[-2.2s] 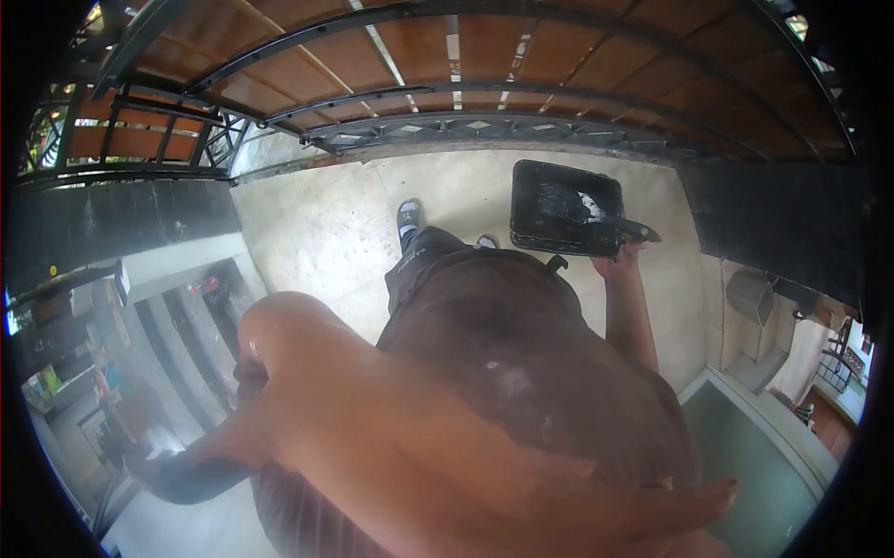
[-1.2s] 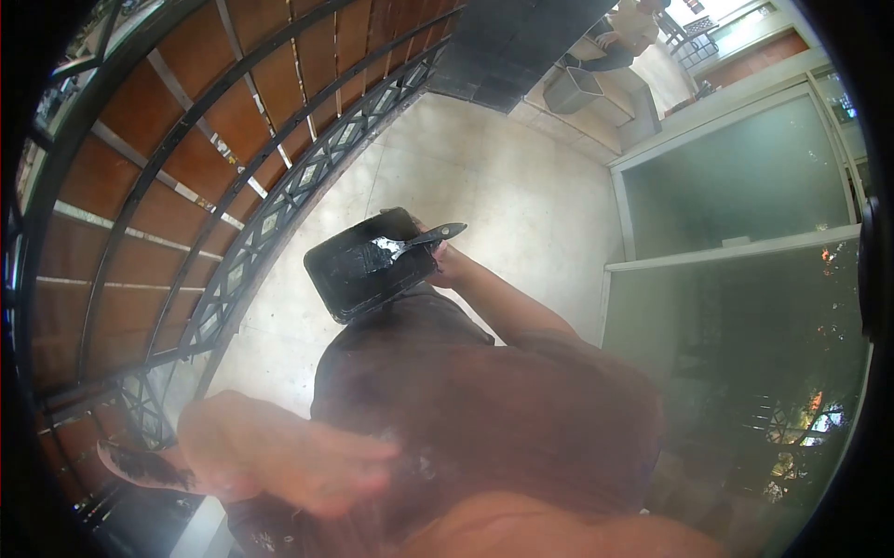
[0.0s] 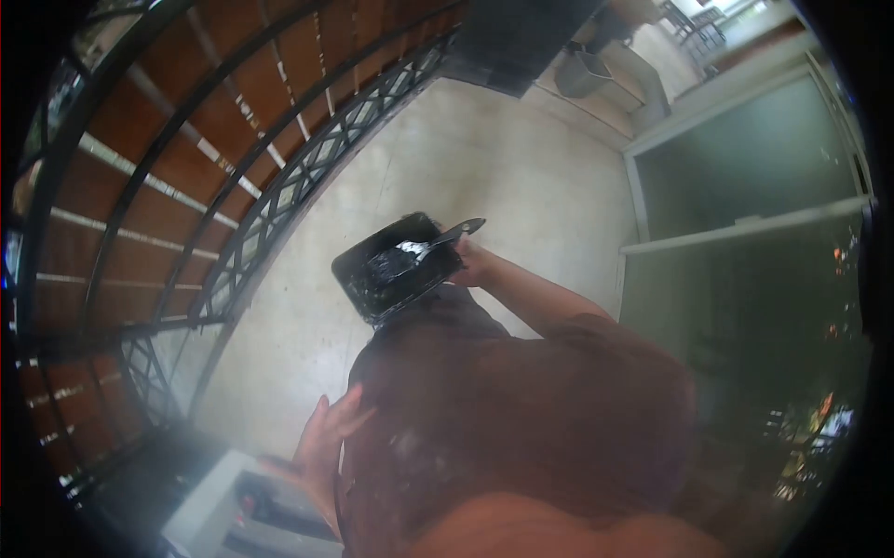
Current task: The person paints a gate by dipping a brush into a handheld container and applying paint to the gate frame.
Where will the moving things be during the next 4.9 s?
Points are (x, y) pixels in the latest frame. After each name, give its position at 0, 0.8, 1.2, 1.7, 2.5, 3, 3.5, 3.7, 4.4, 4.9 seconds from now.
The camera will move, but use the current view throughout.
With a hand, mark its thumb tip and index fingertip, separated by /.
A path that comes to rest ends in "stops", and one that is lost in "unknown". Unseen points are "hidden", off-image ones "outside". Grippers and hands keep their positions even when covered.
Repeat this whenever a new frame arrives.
black plastic paint container: (394, 268) (370, 277) (365, 282) (381, 280) (386, 294) (371, 281) (364, 297) (360, 294) (363, 301) (361, 277)
paintbrush: (427, 247) (407, 245) (398, 248) (402, 248) (402, 236) (382, 223) (376, 249) (370, 242) (369, 253) hidden
left hand: (265, 462)/(323, 394) (273, 320)/(305, 259) (299, 331)/(311, 269) (307, 315)/(325, 283) (310, 362)/(330, 298) (299, 350)/(325, 296) (300, 359)/(322, 309) (299, 361)/(322, 310) (297, 368)/(315, 310) (286, 346)/(304, 292)
right hand: (468, 230)/(409, 228) (444, 242)/(376, 219) (445, 228)/(371, 226) (460, 219)/(376, 213) (450, 190)/(364, 224) (421, 190)/(370, 211) (410, 223)/(364, 237) (396, 176)/(354, 225) (390, 174)/(340, 248) unknown

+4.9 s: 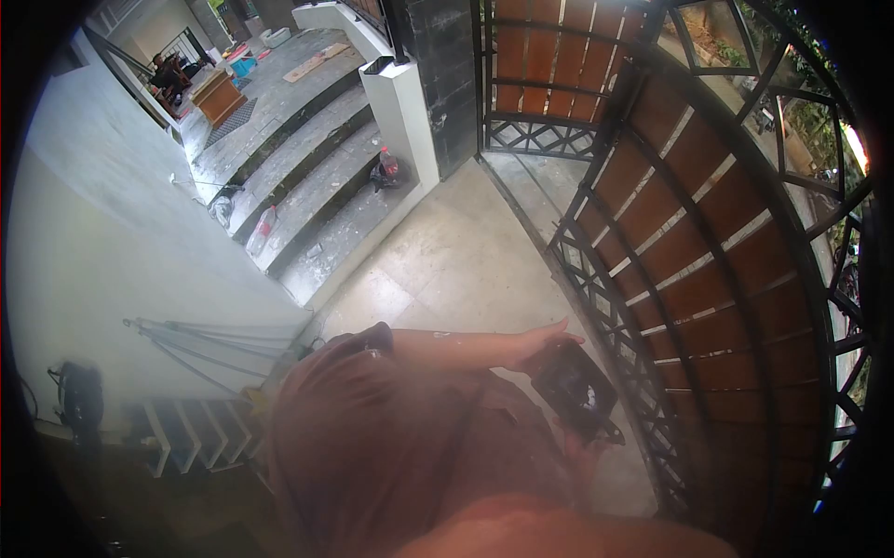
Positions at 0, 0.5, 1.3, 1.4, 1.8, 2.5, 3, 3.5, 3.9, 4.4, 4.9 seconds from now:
black plastic paint container: (574, 388) (591, 391) (615, 394) (618, 395) (625, 399) (626, 414) (635, 452) (653, 446) (665, 442) (640, 474) (637, 471)
paintbrush: hidden hidden (634, 418) (636, 425) (641, 422) (635, 443) (633, 479) (635, 518) (635, 513) (635, 507) (628, 499)
left hand: (565, 318)/(582, 346) (540, 284)/(578, 316) (248, 463)/(154, 435) (248, 470)/(157, 445) (256, 479)/(172, 463) (329, 450)/(249, 426) (559, 446)/(540, 457) (575, 364)/(597, 360) (553, 372)/(583, 349) (521, 395)/(558, 350) (640, 381)/(701, 348)

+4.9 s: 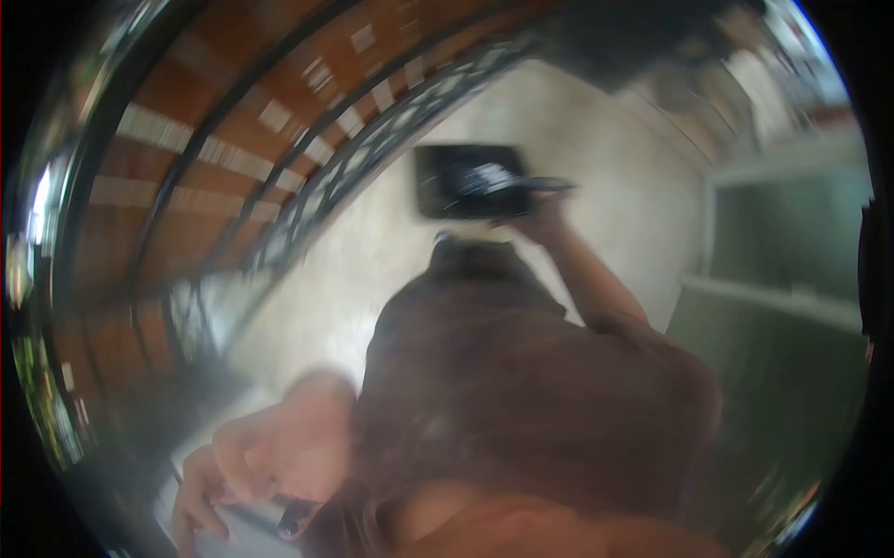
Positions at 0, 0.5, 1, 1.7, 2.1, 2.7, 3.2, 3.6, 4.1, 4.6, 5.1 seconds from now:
black plastic paint container: (469, 181) (382, 211) (281, 224) (200, 257) (195, 253) (199, 246) (212, 233) (238, 251) (281, 242) (328, 307) (288, 344)
paintbrush: (511, 181) (411, 183) (296, 192) (208, 235) (209, 229) (195, 236) (222, 250) (240, 276) (308, 318) (371, 343) (343, 355)
left hand: (267, 539)/(196, 502) (266, 283)/(324, 186) (213, 265)/(241, 226) (156, 271)/(186, 238) (158, 271)/(185, 236) (159, 265)/(183, 231) (178, 263)/(197, 229) (192, 280)/(211, 242) (221, 284)/(243, 225) (282, 338)/(291, 297) (264, 399)/(261, 357)
right hand: (552, 177)/(495, 178) (460, 170)/(384, 192) (320, 174)/(287, 214) (219, 234)/(216, 204) (218, 231)/(217, 196) (201, 237)/(204, 225) (225, 263)/(229, 246) (249, 292)/(247, 277) (329, 335)/(332, 320) (399, 358)/(399, 332) (375, 360)/(372, 343)

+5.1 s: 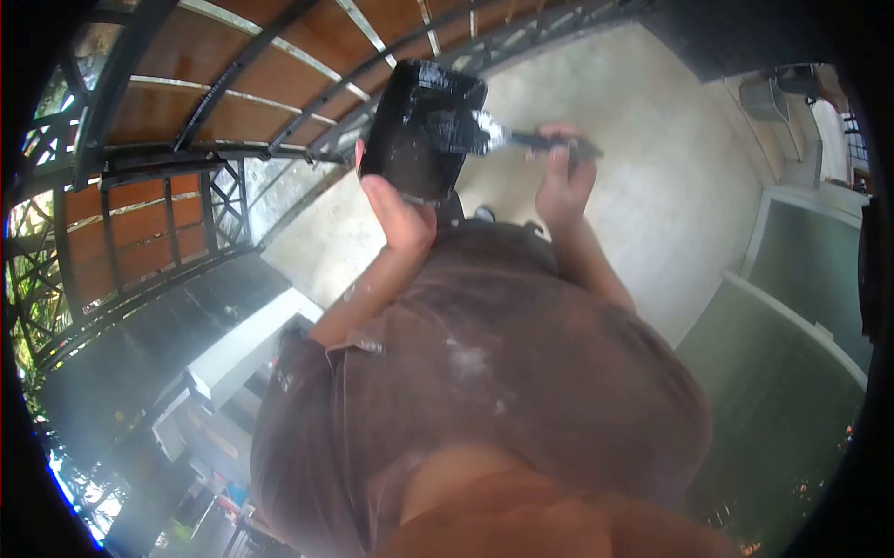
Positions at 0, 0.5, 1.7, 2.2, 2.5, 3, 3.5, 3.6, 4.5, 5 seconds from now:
black plastic paint container: (422, 131) (367, 90) (324, 22) (312, 41) (314, 42) (328, 62) stops
paintbrush: (508, 138) (446, 109) outside outside outside outside outside outside outside outside
left hand: (368, 190)/(369, 151) (305, 125)/(316, 96) (277, 31)/(297, 16) (264, 47)/(289, 37) (265, 50)/(291, 40) (277, 70)/(299, 66) (275, 67)/(297, 61) (273, 65)/(295, 57) (281, 67)/(302, 64) (274, 61)/(301, 54)
right hand: (551, 146)/(547, 130) (483, 126)/(484, 111) outside outside outside outside outside outside outside outside

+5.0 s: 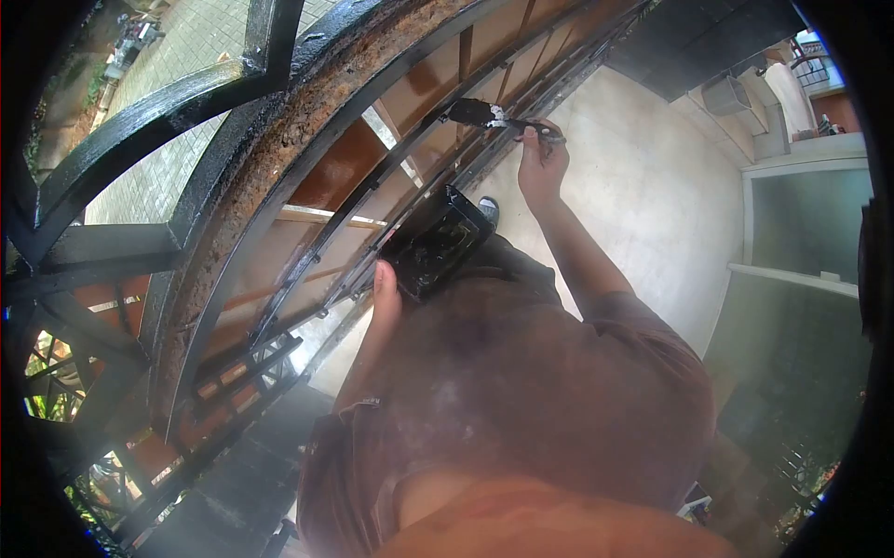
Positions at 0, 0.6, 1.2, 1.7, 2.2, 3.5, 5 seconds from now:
black plastic paint container: (436, 243) (437, 242) (438, 241) (439, 242) (440, 241) (505, 174) (564, 129)
paintbrush: (504, 120) (492, 116) (503, 108) (514, 98) (528, 83) (578, 48) (595, 35)
left hand: (376, 257)/(392, 236) (382, 257)/(395, 240) (380, 255)/(395, 236) (380, 255)/(395, 237) (382, 254)/(398, 235) (455, 181)/(467, 164) (540, 135)/(524, 123)
right hand: (527, 129)/(530, 121) (512, 125)/(519, 119) (521, 116)/(529, 111) (530, 105)/(539, 102) (543, 91)/(551, 88) (584, 53)/(592, 52) (602, 45)/(611, 40)

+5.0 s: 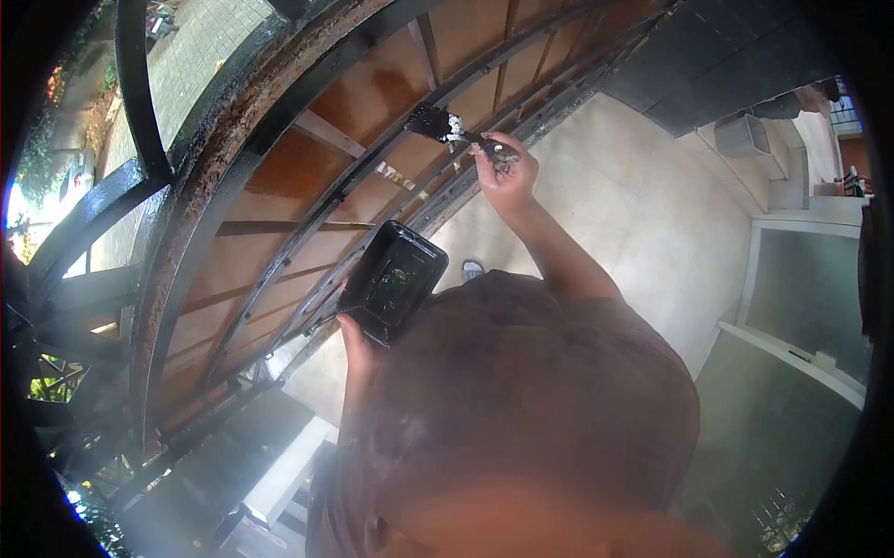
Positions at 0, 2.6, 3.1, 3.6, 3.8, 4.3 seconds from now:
paintbrush: (462, 135) (487, 108) (491, 106) (502, 98) (498, 102) (496, 109)
right hand: (474, 148)/(488, 138) (493, 116)/(505, 110) (497, 117)/(505, 110) (498, 113)/(510, 104) (499, 113)/(509, 104) (492, 122)/(507, 110)

